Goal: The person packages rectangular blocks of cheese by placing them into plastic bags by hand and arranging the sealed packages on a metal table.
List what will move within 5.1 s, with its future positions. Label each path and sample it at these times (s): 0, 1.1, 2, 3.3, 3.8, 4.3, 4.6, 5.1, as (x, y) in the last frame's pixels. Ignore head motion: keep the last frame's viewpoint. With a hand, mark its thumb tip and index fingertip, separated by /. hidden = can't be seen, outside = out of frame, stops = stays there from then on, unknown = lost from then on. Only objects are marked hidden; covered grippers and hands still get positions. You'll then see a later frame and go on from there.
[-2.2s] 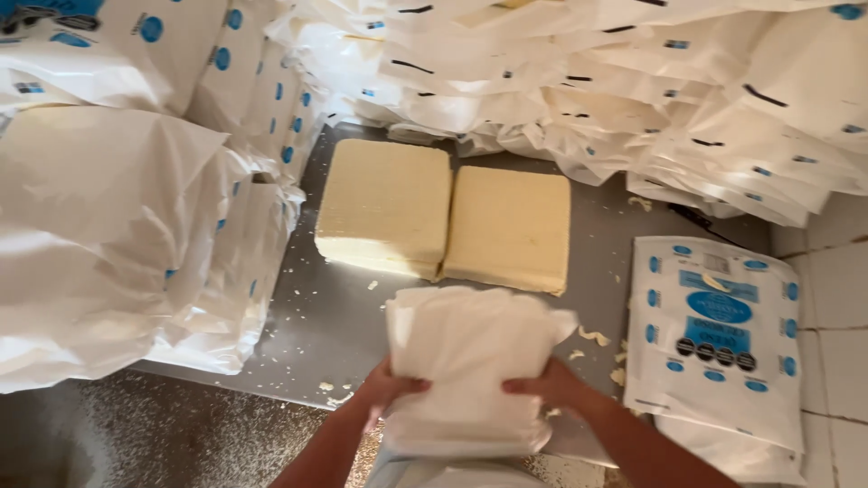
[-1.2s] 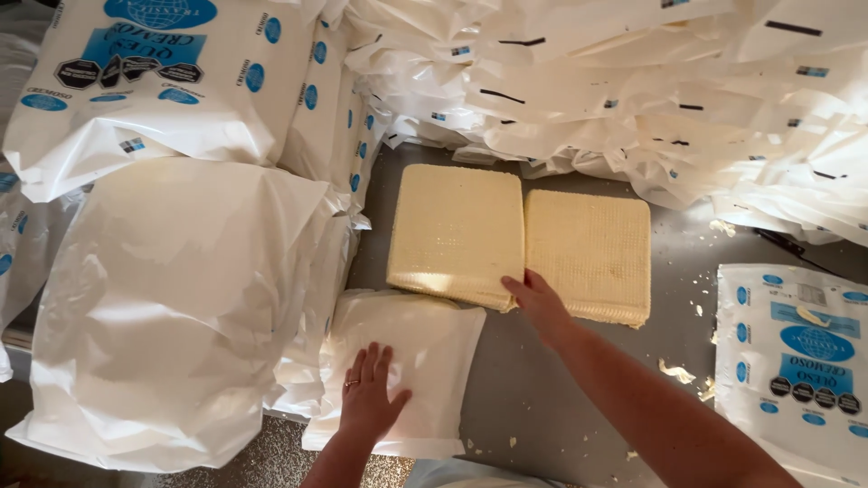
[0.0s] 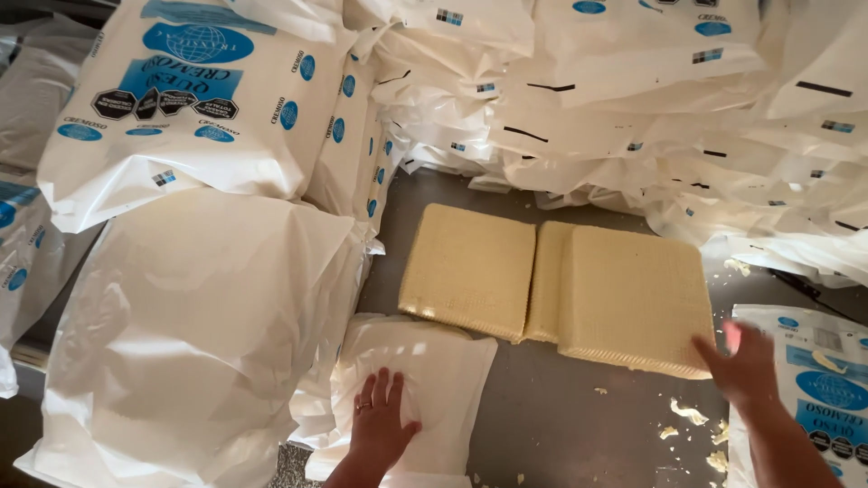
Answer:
pale yellow cheese block: (471, 270) (463, 298) (608, 432) outside outside outside stops
left hand: (417, 424)/(397, 374) (425, 352)/(376, 301) (533, 440)/(537, 378) outside/(533, 483) outside outside outside (472, 426)/(560, 443)
right hand: (695, 338)/(727, 322) (505, 328)/(512, 287) outside/(677, 433) outside outside outside outside outside

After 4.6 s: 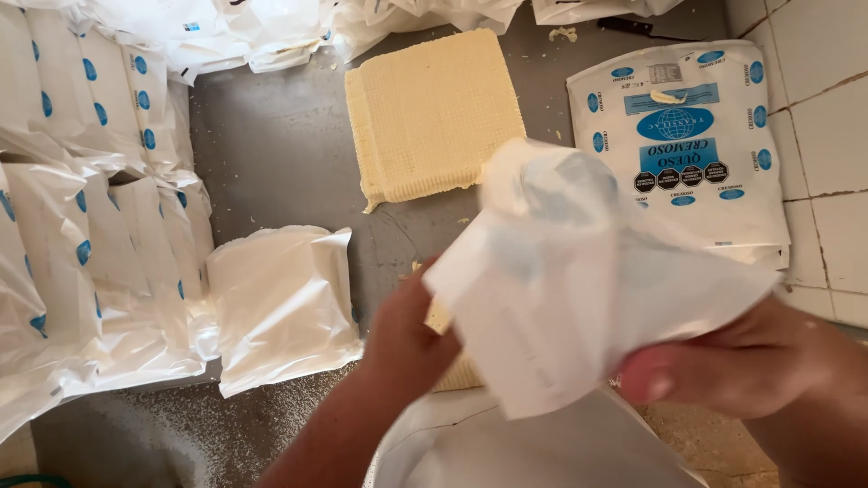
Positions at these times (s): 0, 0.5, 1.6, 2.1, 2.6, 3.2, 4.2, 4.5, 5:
pale yellow cheese block: (454, 363) (454, 363) (454, 363) (454, 363) (454, 363) (454, 363) (454, 363) (481, 330) (472, 252)
white printed plastic bag: (576, 278) (503, 203) (500, 259) (288, 329) (300, 338) (304, 343) (458, 277) (481, 275) (466, 179)
left hand: (468, 309)/(466, 266) (229, 302)/(307, 283) (364, 307)/(362, 281) (233, 405)/(269, 348) (301, 390)/(293, 355) (314, 382)/(301, 346) (418, 398)/(407, 382) (421, 390)/(407, 366) (408, 287)/(389, 267)
right hand: (635, 368)/(619, 352) (838, 162)/(721, 152) (614, 257)/(613, 252) (489, 293)/(496, 297) (482, 301)/(490, 299) (548, 269)/(545, 276) (552, 326)/(566, 305) (584, 379)/(579, 342) (569, 257)/(569, 231)

